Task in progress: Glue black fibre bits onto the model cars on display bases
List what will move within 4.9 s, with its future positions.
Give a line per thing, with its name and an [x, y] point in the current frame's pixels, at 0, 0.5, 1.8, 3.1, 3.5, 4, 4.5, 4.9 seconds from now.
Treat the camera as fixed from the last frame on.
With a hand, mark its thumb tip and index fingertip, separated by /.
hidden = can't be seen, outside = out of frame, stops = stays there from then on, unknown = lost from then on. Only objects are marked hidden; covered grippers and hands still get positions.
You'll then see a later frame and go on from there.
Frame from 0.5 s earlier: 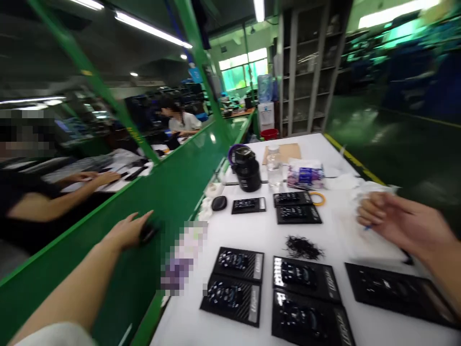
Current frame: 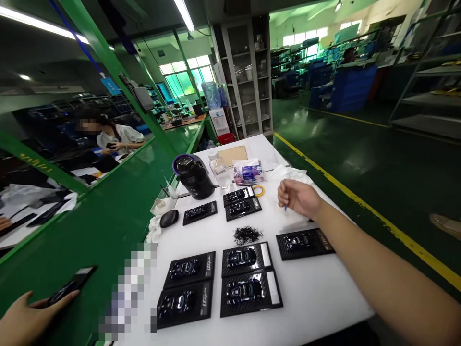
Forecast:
model car on black display base: [112, 265] [160, 241] [210, 228] stops
glue syringe: [286, 207] [293, 195] hidden [288, 188] stops
right hand: [284, 181]/[288, 190] [290, 177]/[290, 183] [285, 187]/[286, 190] [261, 206]/[258, 213] [259, 211]/[260, 216] [261, 207]/[258, 213] [261, 211]/[261, 215] [261, 215]/[262, 220]

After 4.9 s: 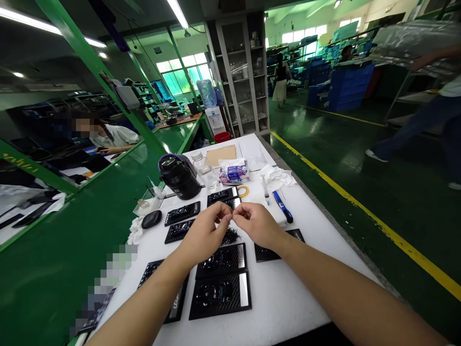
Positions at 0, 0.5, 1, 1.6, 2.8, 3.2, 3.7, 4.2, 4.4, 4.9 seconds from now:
model car on black display base: [220, 295] [220, 295] [220, 295] [218, 296] [217, 306] stops
black fibre bit: [232, 214] [226, 230] [218, 247] [176, 307] [223, 309] hidden hidden hidden hidden hidden
left hand: [231, 215]/[230, 220] [226, 227]/[223, 242] [213, 251]/[217, 254] [173, 318]/[175, 315] [216, 313]/[220, 312] [213, 308]/[214, 299] [217, 302]/[212, 285] [220, 301]/[211, 282] [220, 301]/[212, 282] [217, 303]/[209, 290]
right hand: [233, 218]/[234, 223] [228, 234]/[232, 238] [220, 250]/[222, 253] [243, 304]/[238, 280] [239, 343]/[227, 310] [240, 340]/[226, 310] [240, 340]/[226, 310] [242, 342]/[228, 313] stops

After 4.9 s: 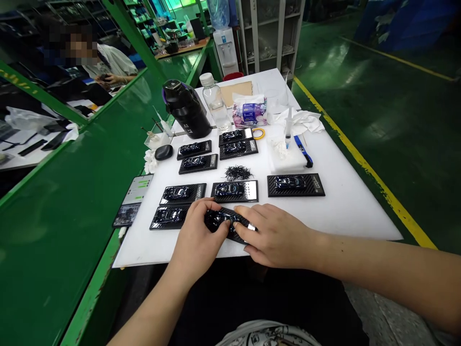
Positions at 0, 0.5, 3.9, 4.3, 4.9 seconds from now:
model car on black display base: [229, 223] [228, 222] hidden [239, 154] [262, 168]
glue syringe: [289, 126] [289, 126] [285, 126] [324, 76] [315, 118]
right hand: [250, 246]/[236, 227] [251, 246]/[237, 228] [282, 137]/[279, 127] [341, 62]/[308, 73] [359, 70]/[309, 140]

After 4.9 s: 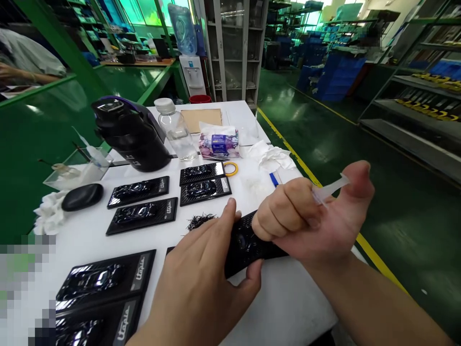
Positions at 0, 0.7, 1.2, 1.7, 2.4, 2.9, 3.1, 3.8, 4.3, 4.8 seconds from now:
model car on black display base: [249, 242] [246, 243] [245, 243] [274, 287] [204, 320] [200, 324] stops
glue syringe: [322, 193] [310, 196] [309, 197] [302, 150] [267, 181] stops
black fibre bit: hidden hidden hidden hidden hidden hidden hidden [211, 235] [206, 248] [212, 236]
left hand: [246, 251]/[235, 203] [247, 251]/[235, 206] [247, 248]/[235, 206] [268, 305]/[279, 247] outside/[221, 289] [177, 237]/[178, 238] [184, 235]/[182, 243] [204, 239]/[207, 244] [197, 251]/[201, 254] [210, 236]/[205, 250]
right hand: [382, 154]/[318, 220] [348, 160]/[304, 221] [355, 163]/[306, 223] [302, 149]/[291, 172] [253, 173]/[259, 174] [279, 172]/[282, 169] [272, 183]/[274, 186] [221, 239]/[219, 245] [214, 247]/[216, 253] [212, 241]/[217, 247]

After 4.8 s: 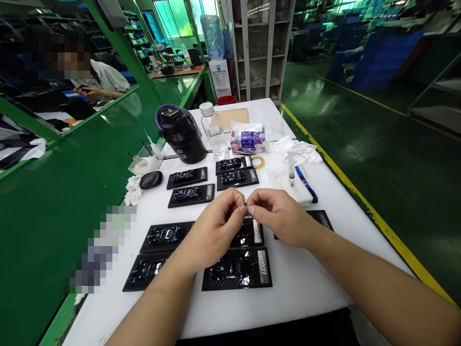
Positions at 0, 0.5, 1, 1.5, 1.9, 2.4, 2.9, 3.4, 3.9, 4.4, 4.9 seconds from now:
model car on black display base: [192, 195] [192, 195] [180, 199] [177, 207] [177, 206] [176, 205] [176, 205] [178, 206] [175, 207] stops
left hand: [245, 206]/[241, 216] [230, 209]/[230, 217] [168, 191]/[172, 196] [174, 198]/[178, 201] [175, 203]/[177, 205] [175, 200]/[175, 193] [176, 200]/[176, 193] [177, 201]/[170, 196] [179, 202]/[170, 194] stops
right hand: [247, 210]/[250, 216] [246, 210]/[247, 218] [203, 203]/[201, 193] [188, 218]/[191, 205] [188, 218]/[185, 206] [187, 216]/[182, 205] [190, 218]/[183, 206] [191, 219]/[182, 206] [194, 218]/[183, 207] [191, 215]/[182, 206] [194, 217]/[182, 206]

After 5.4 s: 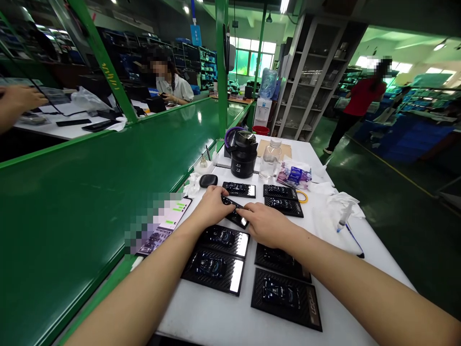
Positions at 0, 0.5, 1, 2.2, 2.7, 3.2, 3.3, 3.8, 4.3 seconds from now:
model car on black display base: [236, 211] [236, 210] [236, 210] [240, 209] [187, 222] [78, 250] [41, 259] stops
model car on black display base: [239, 190] [239, 190] [239, 190] [239, 190] [239, 190] [239, 190] [239, 190] [240, 188] [250, 213]
left hand: [232, 207]/[227, 196] [233, 206]/[226, 191] [232, 205]/[228, 192] [221, 215]/[228, 192] unknown
right hand: [249, 224]/[236, 211] [248, 222]/[237, 212] [246, 227]/[236, 211] [331, 203]/[322, 200] [303, 226]/[293, 225] [294, 224]/[292, 231] [296, 226]/[295, 230] [305, 220]/[296, 220] [289, 223]/[284, 219]

